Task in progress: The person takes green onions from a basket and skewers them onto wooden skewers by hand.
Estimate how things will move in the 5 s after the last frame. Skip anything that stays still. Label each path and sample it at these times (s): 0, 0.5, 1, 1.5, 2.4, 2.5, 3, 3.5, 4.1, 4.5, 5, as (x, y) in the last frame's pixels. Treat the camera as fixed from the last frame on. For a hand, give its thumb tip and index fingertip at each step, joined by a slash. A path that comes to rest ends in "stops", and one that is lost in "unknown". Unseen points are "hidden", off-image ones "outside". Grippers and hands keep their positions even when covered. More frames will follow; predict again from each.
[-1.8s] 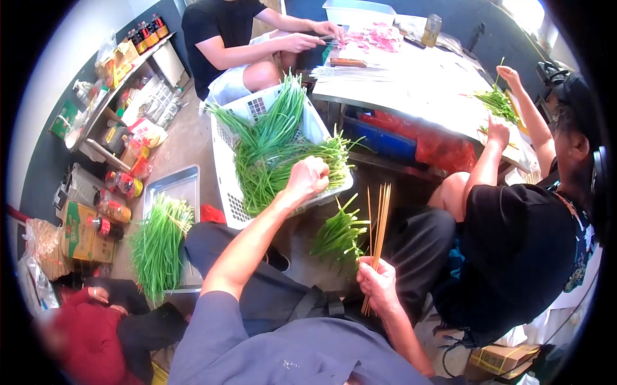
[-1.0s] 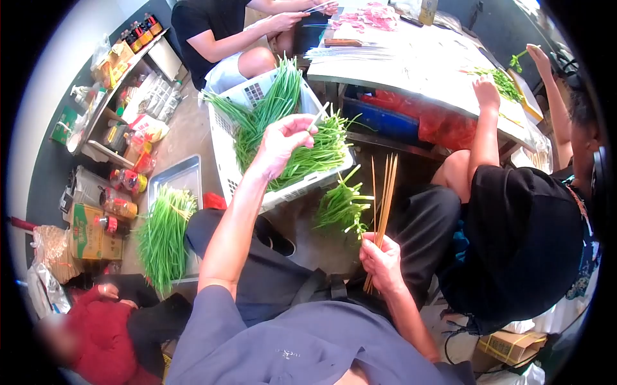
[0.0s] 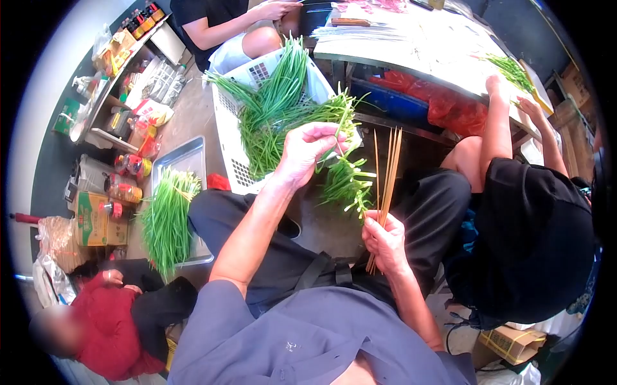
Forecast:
bundle of wooden skewers: (389, 189) (388, 192) (383, 193) (392, 165) (386, 153) (359, 147) (324, 173) (318, 196) (344, 200) (357, 200) (365, 196)
skewer of green onions: (348, 182) (347, 185) (347, 188) (337, 171) (289, 147) (243, 149) (148, 212) (171, 210) stops
green onion stalk: (337, 133) (337, 142) (346, 157) hidden hidden hidden hidden hidden hidden hidden hidden
left hand: (334, 138)/(337, 129) (334, 145)/(337, 133) (343, 160)/(338, 136) (299, 107)/(328, 109) (259, 179)/(261, 172) (227, 182)/(229, 170) (143, 221)/(143, 218) (173, 214)/(162, 202) (301, 139)/(301, 136) (312, 140)/(312, 140) (306, 131)/(308, 125)
right hand: (369, 220)/(364, 215) (369, 222)/(365, 217) (367, 222)/(362, 220) (380, 212)/(376, 208) (374, 171)/(367, 170) (350, 175)/(344, 175) (327, 192)/(317, 201) (322, 221)/(313, 227) (342, 233)/(344, 231) (350, 232)/(354, 232) (356, 225)/(355, 226)

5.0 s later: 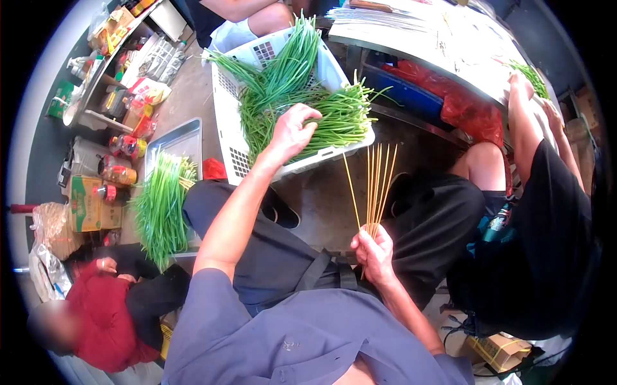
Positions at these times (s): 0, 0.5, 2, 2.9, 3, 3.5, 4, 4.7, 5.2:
bundle of wooden skewers: (375, 200) (378, 200) (381, 181) (382, 183) (380, 186) (386, 174) (390, 177) (381, 173) (382, 174)
skewer of green onions: (352, 191) (355, 189) (354, 168) (352, 171) (352, 177) (361, 175) (361, 176) (352, 176) (353, 178)
green onion stalk: hidden (335, 129) (338, 117) (337, 124) (339, 129) (364, 172) (354, 176) (348, 178) (349, 179)
left hand: (315, 122)/(318, 116) (337, 132)/(337, 128) (334, 122)/(337, 117) (333, 126)/(336, 127) (334, 130)/(337, 132) (360, 176)/(360, 179) (335, 125)/(335, 121) (328, 117)/(332, 113) (333, 122)/(337, 119)
right hand: (363, 231)/(362, 232) (366, 230)/(365, 230) (365, 213)/(363, 214) (365, 216)/(364, 217) (364, 220)/(364, 221) (367, 206)/(365, 207) (371, 206)/(370, 206) (363, 208)/(362, 208) (365, 209)/(364, 209)

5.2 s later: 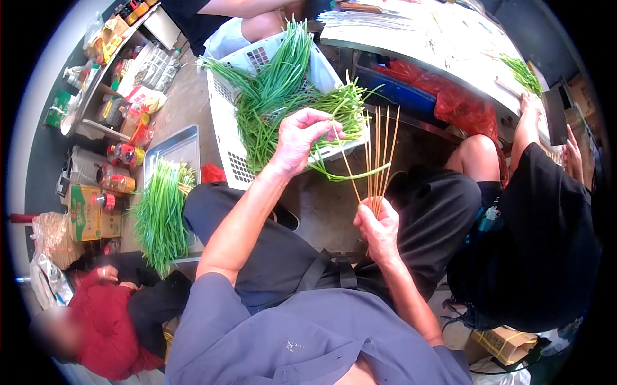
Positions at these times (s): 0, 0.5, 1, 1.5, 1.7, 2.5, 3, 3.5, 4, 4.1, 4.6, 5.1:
bundle of wooden skewers: (378, 171) (378, 173) (390, 167) (384, 169) (381, 170) (386, 171) (382, 172) (382, 178) (386, 168) (386, 169) (385, 171) (379, 170)
skewer of green onions: (349, 176) (353, 176) (359, 164) (353, 169) (349, 170) (352, 172) (350, 175) (349, 180) (351, 166) (351, 167) (351, 169) (347, 172)
green onion stalk: (333, 120) (350, 146) hidden hidden hidden hidden hidden hidden hidden hidden hidden hidden
green onion stalk: hidden hidden hidden (326, 107) (335, 114) (335, 120) (334, 122) (340, 143) hidden hidden hidden hidden
green onion stalk: hidden hidden hidden hidden hidden hidden hidden hidden hidden hidden (312, 84) (328, 113)
left hand: (327, 122)/(331, 119) (348, 151)/(348, 151) (335, 112)/(331, 106) (325, 109)/(326, 107) (332, 118)/(336, 114) (332, 122)/(336, 118) (331, 123)/(334, 120) (333, 133)/(336, 138) (323, 101)/(325, 96) (327, 99)/(329, 94) (313, 79)/(314, 79) (325, 112)/(330, 106)

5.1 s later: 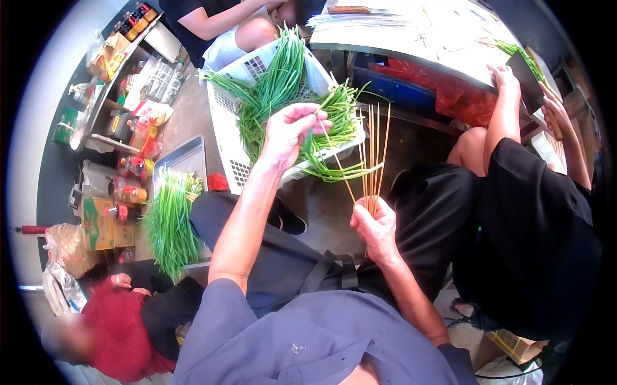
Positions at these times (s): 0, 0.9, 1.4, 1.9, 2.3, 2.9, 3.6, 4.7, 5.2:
bundle of wooden skewers: (372, 168) (373, 170) (375, 174) (375, 177) (357, 177) (321, 208) (437, 172) (377, 164) (377, 165)
skewer of green onions: (339, 172) (341, 174) (342, 179) (354, 179) (321, 196) (293, 218) (382, 176) (336, 171) (336, 172)
green onion stalk: (316, 116) (320, 125) (322, 132) (349, 174) hidden hidden hidden hidden hidden
green onion stalk: hidden hidden hidden hidden hidden hidden (283, 112) (307, 117) (309, 119)
left hand: (313, 115)/(318, 108) (317, 122)/(320, 114) (316, 124)/(323, 125) (344, 179)/(344, 178) (305, 170)/(315, 168) (296, 153)/(308, 147) (261, 90)/(261, 80) (305, 112)/(311, 104) (307, 118)/(313, 109)
right hand: (357, 207)/(357, 207) (358, 207)/(358, 209) (359, 212)/(360, 213) (357, 215)/(357, 216) (344, 228)/(345, 226) (327, 251)/(329, 246) (402, 217)/(401, 214) (359, 208)/(360, 205) (360, 208)/(361, 206)

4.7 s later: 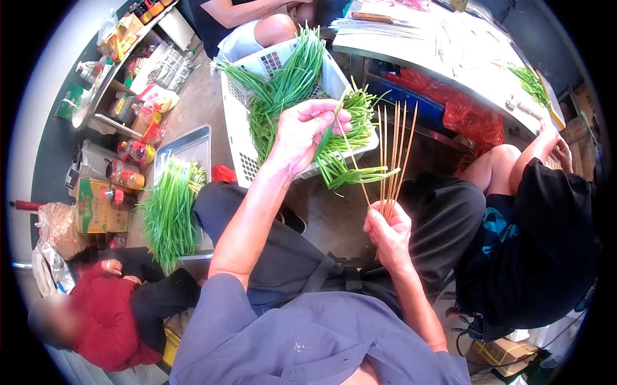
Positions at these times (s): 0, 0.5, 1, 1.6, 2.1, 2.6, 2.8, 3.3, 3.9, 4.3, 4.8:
skewer of green onions: (352, 174) (352, 175) (353, 177) (365, 179) (363, 177) (361, 173) (355, 173) (353, 179) (354, 182) (359, 172) (358, 172)
green onion stalk: (333, 117) (334, 120) (340, 123) (369, 171) hidden hidden hidden hidden hidden hidden hidden
green onion stalk: hidden hidden hidden hidden hidden (330, 93) (340, 117) (341, 126) (346, 149) hidden hidden
left hand: (331, 113)/(338, 105) (333, 118)/(339, 111) (338, 123)/(344, 116) (359, 165)/(360, 165) (343, 115)/(343, 109) (327, 95)/(330, 89) (336, 121)/(340, 111) (338, 128)/(342, 118) (342, 136)/(346, 138) (338, 122)/(339, 118) (341, 91)/(341, 89)

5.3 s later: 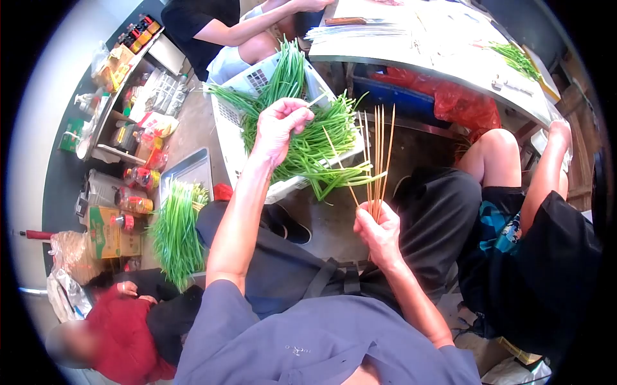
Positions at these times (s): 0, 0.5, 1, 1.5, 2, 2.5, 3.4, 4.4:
bundle of wooden skewers: (377, 170) (375, 176) (375, 175) (374, 179) (373, 183) (380, 171) (393, 171) (386, 170)
skewer of green onions: (340, 176) (337, 181) (338, 182) (338, 185) (337, 191) (359, 189) (353, 191) (348, 193)
green onion stalk: (307, 107) (318, 129) (318, 129) (318, 135) (321, 149) (354, 183) hidden hidden
left hand: (303, 109)/(305, 104) (315, 131)/(318, 128) (314, 131)/(317, 127) (312, 138)/(315, 133) (320, 154)/(321, 153) (349, 189)/(354, 187) (327, 122)/(326, 118) (324, 136)/(324, 129)
right hand: (359, 210)/(359, 212) (356, 216)/(356, 216) (356, 217)/(356, 217) (357, 220)/(356, 221) (357, 224)/(357, 225) (361, 210)/(356, 205) (372, 206)/(368, 203) (365, 210)/(362, 207)

